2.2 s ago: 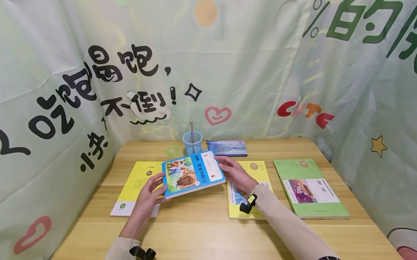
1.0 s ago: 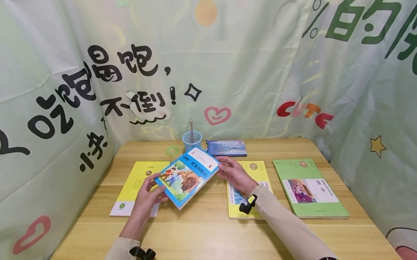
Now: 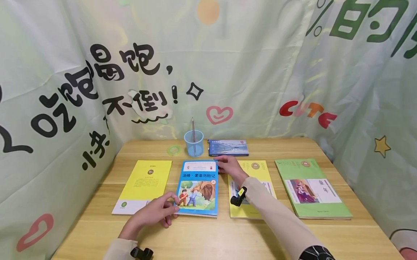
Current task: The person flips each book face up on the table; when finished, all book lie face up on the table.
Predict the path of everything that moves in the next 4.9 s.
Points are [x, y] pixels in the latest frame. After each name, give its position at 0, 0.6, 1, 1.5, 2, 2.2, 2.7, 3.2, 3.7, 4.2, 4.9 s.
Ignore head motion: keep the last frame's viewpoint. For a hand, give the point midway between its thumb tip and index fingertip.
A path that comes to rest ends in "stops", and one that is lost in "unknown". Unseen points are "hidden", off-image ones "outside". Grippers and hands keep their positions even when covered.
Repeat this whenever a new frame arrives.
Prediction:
yellow book with sailing ship cover: [143, 186] [143, 186] [143, 186] [143, 186] [143, 186] [143, 186] [143, 186] [142, 186] [142, 185] [141, 186] [152, 185]
left hand: [182, 208] [184, 206] [178, 205] [160, 190] [142, 183] [135, 182] [127, 184] [126, 185] [126, 183] [127, 182] [136, 184]
right hand: [219, 161] [219, 162] [219, 160] [205, 163] [185, 175] [177, 178] [163, 181] [161, 182] [159, 189] [161, 185] [177, 171]

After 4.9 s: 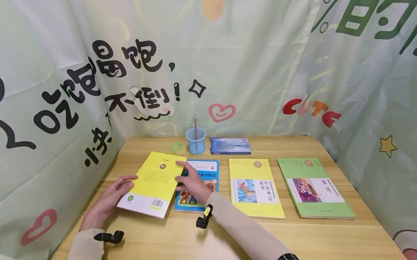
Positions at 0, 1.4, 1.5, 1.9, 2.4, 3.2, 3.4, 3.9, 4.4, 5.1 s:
yellow book with sailing ship cover: [154, 183] [161, 177] [161, 177] [161, 175] [159, 171] [164, 169] [166, 174] [167, 174] [167, 175] [166, 179]
left hand: [138, 181] [128, 180] [129, 180] [129, 179] [125, 178] [130, 176] [132, 176] [135, 177] [140, 179] [138, 181]
right hand: [179, 169] [199, 161] [199, 161] [200, 157] [200, 151] [203, 152] [202, 155] [201, 158] [201, 159] [197, 165]

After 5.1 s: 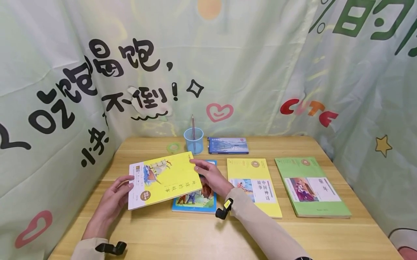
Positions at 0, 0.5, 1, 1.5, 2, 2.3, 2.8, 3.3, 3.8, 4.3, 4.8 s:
yellow book with sailing ship cover: [164, 179] [162, 177] [160, 179] [161, 180] [160, 177] [156, 175] [148, 179] [146, 181] stops
left hand: [136, 181] [135, 179] [131, 178] [133, 183] [134, 185] [131, 185] [128, 190] [128, 191] [127, 192] [127, 192] [129, 187]
right hand: [195, 165] [196, 166] [193, 167] [193, 163] [188, 162] [182, 163] [171, 170] [168, 173] [164, 175] [163, 177] [171, 174]

